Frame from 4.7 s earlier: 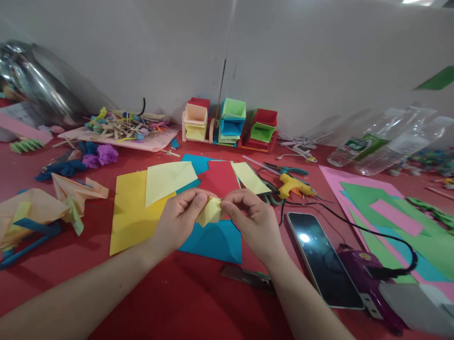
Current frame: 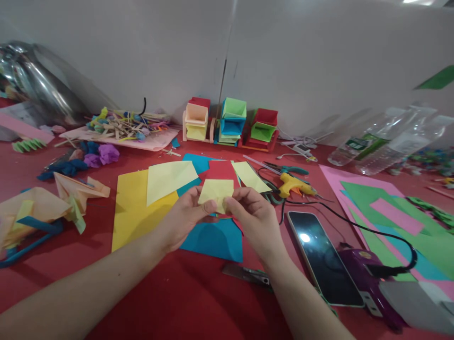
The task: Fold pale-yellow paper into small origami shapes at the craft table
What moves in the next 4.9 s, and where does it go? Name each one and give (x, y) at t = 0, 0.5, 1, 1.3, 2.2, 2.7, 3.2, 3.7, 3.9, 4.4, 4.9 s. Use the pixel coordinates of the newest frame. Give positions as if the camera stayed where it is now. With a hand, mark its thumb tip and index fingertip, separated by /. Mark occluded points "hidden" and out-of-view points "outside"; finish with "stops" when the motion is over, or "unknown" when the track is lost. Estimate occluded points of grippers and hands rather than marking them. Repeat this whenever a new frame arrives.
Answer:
small pale-yellow origami paper: (216, 194) (225, 189) (218, 193) (219, 195) (215, 192) (215, 195) (211, 195) (214, 193) (211, 193) stops
left hand: (220, 200)/(222, 192) (220, 203)/(205, 198) (212, 194)/(207, 198) (210, 196)/(204, 188) (214, 196)/(215, 196) (214, 198)/(217, 203) (211, 190)/(219, 195) (210, 191)/(216, 194) (216, 198)/(220, 193) (220, 203)/(220, 195) (213, 200)/(216, 200)
right hand: (227, 199)/(231, 200) (231, 196)/(239, 204) (229, 204)/(223, 200) (228, 199)/(226, 191) (233, 202)/(222, 186) (237, 204)/(220, 193) (231, 206)/(214, 198) (229, 200)/(220, 188) (230, 201)/(218, 191) (229, 202)/(214, 192) (223, 205)/(212, 194)

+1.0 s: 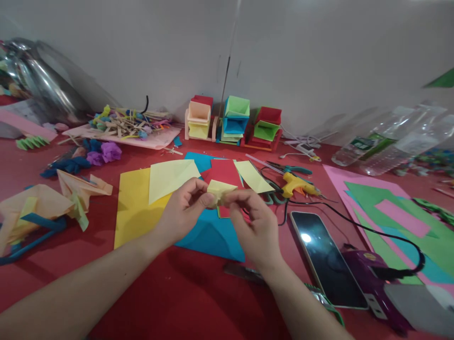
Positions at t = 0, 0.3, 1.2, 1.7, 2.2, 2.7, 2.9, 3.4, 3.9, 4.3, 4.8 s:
small pale-yellow origami paper: (221, 192) (222, 194) (218, 191) (218, 194) (213, 194) stops
left hand: (215, 193)/(210, 197) (212, 195)/(206, 187) (217, 196)/(218, 195) (216, 197)/(219, 202) (214, 189)/(222, 194) (212, 190)/(219, 193) (219, 197)/(222, 192) (223, 202)/(222, 195) (215, 199)/(218, 199) (219, 197)/(221, 200) (216, 195)/(215, 201)
right hand: (231, 203)/(226, 199) (231, 198)/(228, 191) (235, 202)/(225, 185) (240, 204)/(223, 192) (234, 205)/(217, 198) (232, 199)/(223, 187) (233, 200)/(221, 190) (231, 202)/(217, 191) (226, 204)/(215, 193) (224, 203)/(218, 193) (227, 200)/(219, 191)

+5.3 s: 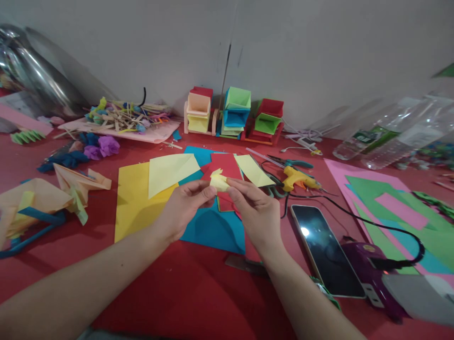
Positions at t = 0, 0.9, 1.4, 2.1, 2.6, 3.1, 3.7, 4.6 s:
small pale-yellow origami paper: (219, 181) (217, 181) (216, 181) (218, 181) (220, 180) (222, 186) (220, 195) (222, 207)
left hand: (217, 186)/(218, 189) (218, 192)/(212, 192) (218, 191)/(214, 193) (214, 188)/(207, 185) (219, 189)/(216, 192) (211, 183)/(213, 189) (217, 191)/(215, 192) (220, 201)/(222, 202)
right hand: (230, 189)/(225, 180) (223, 194)/(219, 197) (223, 193)/(218, 192) (221, 197)/(215, 201) (222, 197)/(218, 204) (239, 185)/(235, 177) (230, 188)/(223, 196) (225, 198)/(221, 196)

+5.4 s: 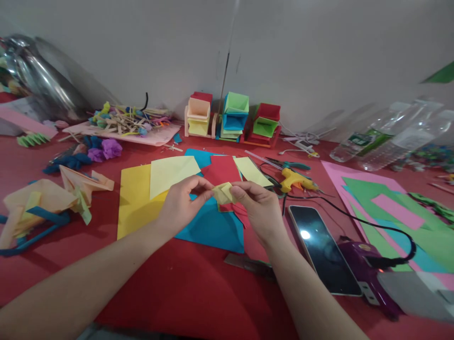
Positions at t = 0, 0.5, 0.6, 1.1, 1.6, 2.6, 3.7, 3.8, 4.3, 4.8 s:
small pale-yellow origami paper: (223, 194) (223, 198) (223, 198) (220, 202) (226, 209) (216, 204) (220, 206) (219, 205) (222, 210) (222, 215)
left hand: (213, 192)/(214, 191) (211, 191)/(212, 193) (212, 191)/(211, 195) (217, 193)/(215, 200) (221, 200)/(215, 207) (222, 195)/(222, 198) (221, 192)/(221, 199) (221, 193)/(221, 195) (222, 196)/(221, 200) (222, 200)/(224, 202)
right hand: (232, 188)/(230, 187) (229, 190)/(226, 188) (230, 190)/(227, 188) (227, 191)/(223, 192) (224, 195)/(224, 197) (225, 199)/(225, 198) (229, 201)/(223, 202) (229, 201)/(223, 201) (228, 200)/(227, 205) (226, 200)/(225, 205)

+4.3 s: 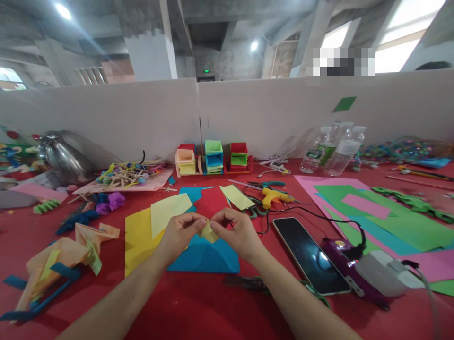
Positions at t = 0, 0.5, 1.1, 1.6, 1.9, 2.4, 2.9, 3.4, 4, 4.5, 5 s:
small pale-yellow origami paper: (209, 231) (209, 235) (207, 232) (207, 232) (208, 232) (209, 224) (207, 230) (208, 218) (200, 210) (199, 214) (201, 216)
left hand: (207, 220)/(208, 224) (208, 222)/(211, 224) (204, 215)/(207, 226) (204, 221)/(208, 228) (205, 219)/(209, 226) (204, 218)/(207, 225) (206, 219)/(207, 227) (205, 217)/(206, 218) (200, 212)/(207, 216) (196, 215)/(207, 214) (198, 215)/(212, 213)
right hand: (211, 221)/(212, 226) (209, 221)/(211, 227) (209, 220)/(211, 224) (208, 219)/(211, 225) (210, 219)/(213, 223) (212, 216)/(215, 218) (208, 220)/(210, 223) (215, 216)/(213, 218) (208, 225)/(204, 211) (208, 226)/(208, 225) (211, 220)/(213, 226)

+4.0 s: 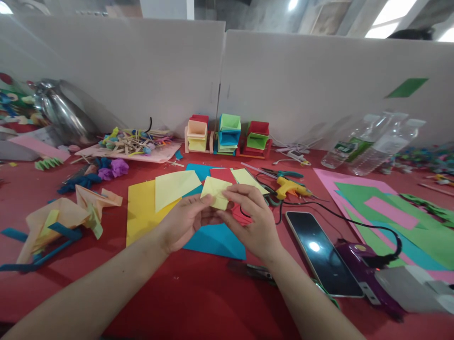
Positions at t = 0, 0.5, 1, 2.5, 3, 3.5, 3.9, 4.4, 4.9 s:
small pale-yellow origami paper: (216, 193) (212, 196) (214, 198) (206, 190) (208, 194) (215, 189) (216, 193) stops
left hand: (215, 195)/(223, 200) (208, 197)/(220, 198) (210, 197)/(226, 197) (216, 201)/(221, 196) (222, 205)/(226, 195) (215, 197)/(215, 205) (217, 199)/(217, 208) (213, 193)/(211, 208) (220, 205)/(219, 209)
right hand: (223, 210)/(221, 195) (221, 211)/(222, 210) (225, 205)/(227, 212) (230, 197)/(229, 196) (221, 202)/(225, 209) (223, 201)/(229, 207) (220, 203)/(224, 209) (221, 205)/(228, 214) (221, 206)/(226, 217)

